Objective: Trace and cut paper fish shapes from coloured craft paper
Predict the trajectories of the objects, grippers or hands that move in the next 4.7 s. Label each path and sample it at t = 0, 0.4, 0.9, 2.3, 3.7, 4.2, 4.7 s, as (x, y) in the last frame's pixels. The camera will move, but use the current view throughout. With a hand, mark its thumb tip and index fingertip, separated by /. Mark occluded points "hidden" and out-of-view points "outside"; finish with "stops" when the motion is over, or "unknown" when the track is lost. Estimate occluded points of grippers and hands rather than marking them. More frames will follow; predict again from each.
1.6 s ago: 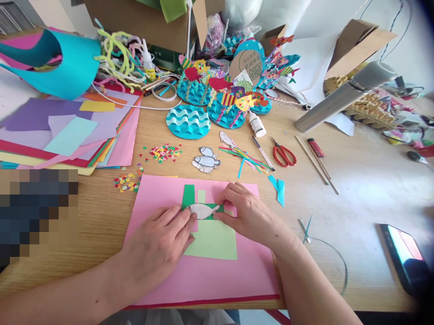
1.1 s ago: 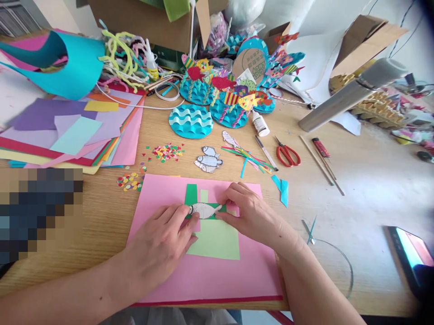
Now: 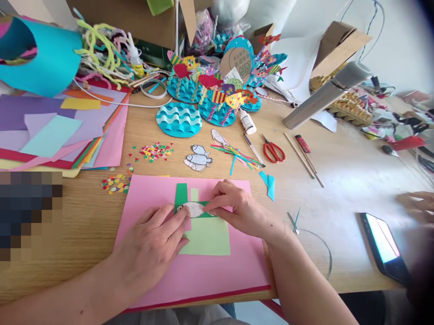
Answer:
white pen with black ends: (254, 150) (254, 150) (254, 150) (254, 150) (259, 147) (206, 178) (198, 184)
left hand: (187, 231)/(191, 219) (185, 232)/(191, 218) (188, 235)/(192, 219) (213, 249)/(197, 219) (209, 245)/(201, 215) (212, 250)/(200, 219) (213, 253)/(201, 221)
right hand: (212, 208)/(203, 212) (215, 209)/(201, 214) (222, 213)/(201, 213) (209, 211)/(208, 206) (261, 144)/(250, 131) (203, 179)/(191, 182) (189, 188)/(188, 193)

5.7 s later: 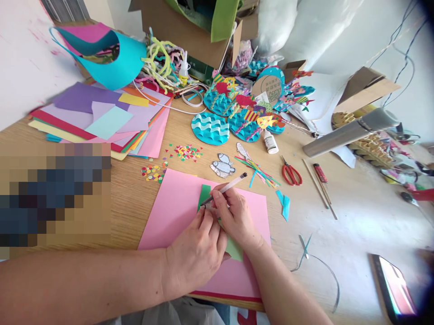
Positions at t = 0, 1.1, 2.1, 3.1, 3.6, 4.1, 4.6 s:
slim white paper fish template: (211, 209) (211, 206) (213, 207) (214, 208) (215, 208) (218, 208) (220, 208)
white pen with black ends: (225, 189) (229, 189) (238, 195) (246, 196) (248, 197) (251, 196) (252, 197)
left hand: (228, 251)/(222, 223) (226, 246)/(219, 220) (224, 244)/(220, 216) (226, 245)/(220, 216) (226, 244)/(221, 217) (227, 240)/(226, 215) (229, 238)/(227, 216)
right hand: (215, 192)/(212, 196) (218, 195)/(218, 196) (224, 199)/(224, 204) (231, 199)/(232, 204) (234, 201)/(233, 205) (239, 204)/(238, 208) (242, 204)/(242, 211)

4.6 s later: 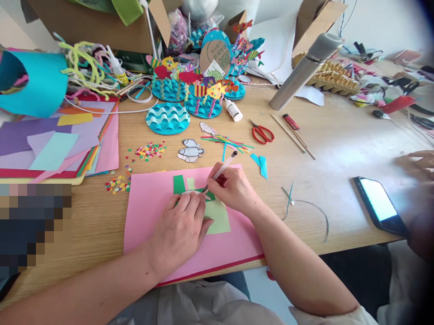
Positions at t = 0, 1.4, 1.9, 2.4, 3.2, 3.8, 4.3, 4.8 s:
slim white paper fish template: (195, 193) (202, 192) (203, 192) stops
white pen with black ends: (220, 171) (229, 173) (232, 171) (234, 171) (235, 176) (238, 185) stops
left hand: (209, 217)/(204, 197) (209, 215)/(206, 199) (208, 213)/(205, 199) (207, 213)/(205, 197) (203, 210)/(205, 195) (204, 212)/(204, 196) (201, 209)/(203, 200) (203, 208)/(204, 198)
right hand: (211, 181)/(213, 187) (215, 183)/(217, 185) (217, 180)/(220, 183) (218, 181)/(221, 183) (218, 185)/(220, 187) (220, 190)/(223, 191) stops

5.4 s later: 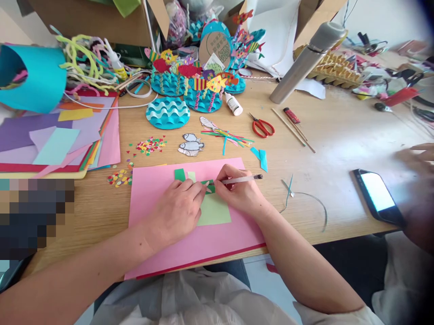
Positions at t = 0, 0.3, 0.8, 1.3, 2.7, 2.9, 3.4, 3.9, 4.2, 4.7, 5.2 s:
slim white paper fish template: (205, 185) (205, 185) (205, 186) (206, 186) (202, 186) (202, 186) (203, 186) (194, 191) (193, 192) (189, 192) (189, 192)
white pen with black ends: (238, 180) (237, 181) (237, 177) (239, 178) (238, 179) (238, 179) (244, 176) (227, 186) (221, 187) (215, 191) (214, 192)
left hand: (196, 201)/(204, 192) (196, 201)/(204, 193) (197, 201)/(203, 193) (198, 201)/(203, 194) (199, 205)/(208, 192) (199, 206)/(207, 192) (195, 203)/(208, 188) (186, 190)/(204, 176) (188, 189)/(203, 178) stops
right hand: (219, 183)/(222, 187) (217, 185)/(221, 188) (216, 185)/(220, 187) (220, 187)/(224, 188) (221, 188)/(227, 189) (221, 188)/(226, 190) (222, 185)/(226, 187) (209, 194)/(206, 194) (204, 195)/(201, 195) (198, 197)/(196, 196) (198, 198)/(193, 198)

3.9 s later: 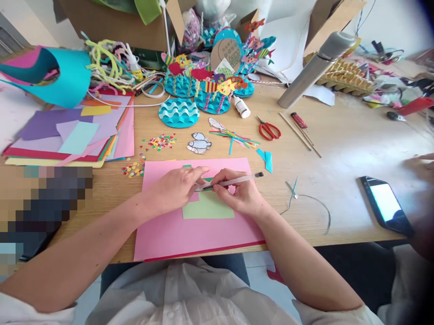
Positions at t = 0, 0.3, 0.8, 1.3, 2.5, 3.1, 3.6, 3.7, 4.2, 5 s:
white pen with black ends: (233, 181) (227, 182) (222, 186) (220, 187) (227, 183) (230, 179) (230, 176) (230, 177) (232, 174) (236, 175)
left hand: (193, 185)/(211, 172) (195, 184)/(210, 174) (197, 185)/(210, 175) (195, 184)/(210, 176) (192, 184)/(210, 176) (201, 185)/(209, 179) (202, 185)/(208, 181) (201, 185)/(208, 181) (200, 186)/(209, 182) (198, 188)/(211, 188)
right hand: (216, 188)/(213, 188) (211, 189)/(208, 189) (205, 190)/(203, 190) (205, 191)/(201, 191) (213, 190)/(209, 191) (216, 188)/(212, 188) (218, 185)/(215, 185) (219, 185)/(215, 184) (220, 183)/(218, 183) (223, 183)/(223, 184)

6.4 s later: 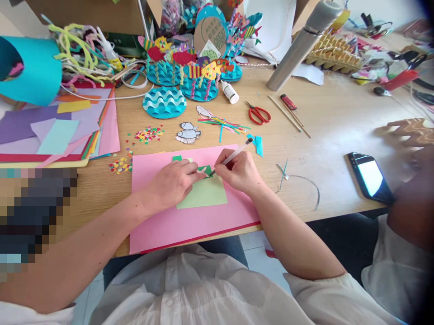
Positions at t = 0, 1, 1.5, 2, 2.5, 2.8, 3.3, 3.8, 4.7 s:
slim white paper fish template: (200, 173) (190, 172) (189, 174) (187, 177) stops
white pen with black ends: (232, 156) (219, 168) (216, 165) (184, 152) (186, 158) (185, 158) (186, 159) stops
left hand: (191, 179)/(204, 177) (207, 196)/(203, 176) (212, 199)/(200, 177) (216, 203)/(198, 183) (214, 202)/(198, 181) (215, 204)/(198, 182) (217, 206)/(197, 182) (215, 204)/(198, 184) (215, 203)/(199, 192)
right hand: (220, 168)/(218, 171) (207, 165)/(203, 168) (203, 164)/(199, 167) (168, 158)/(175, 166) (172, 164)/(177, 172) (171, 165)/(177, 173) (171, 167)/(177, 176) (172, 168)/(178, 176) (179, 171)/(180, 177)

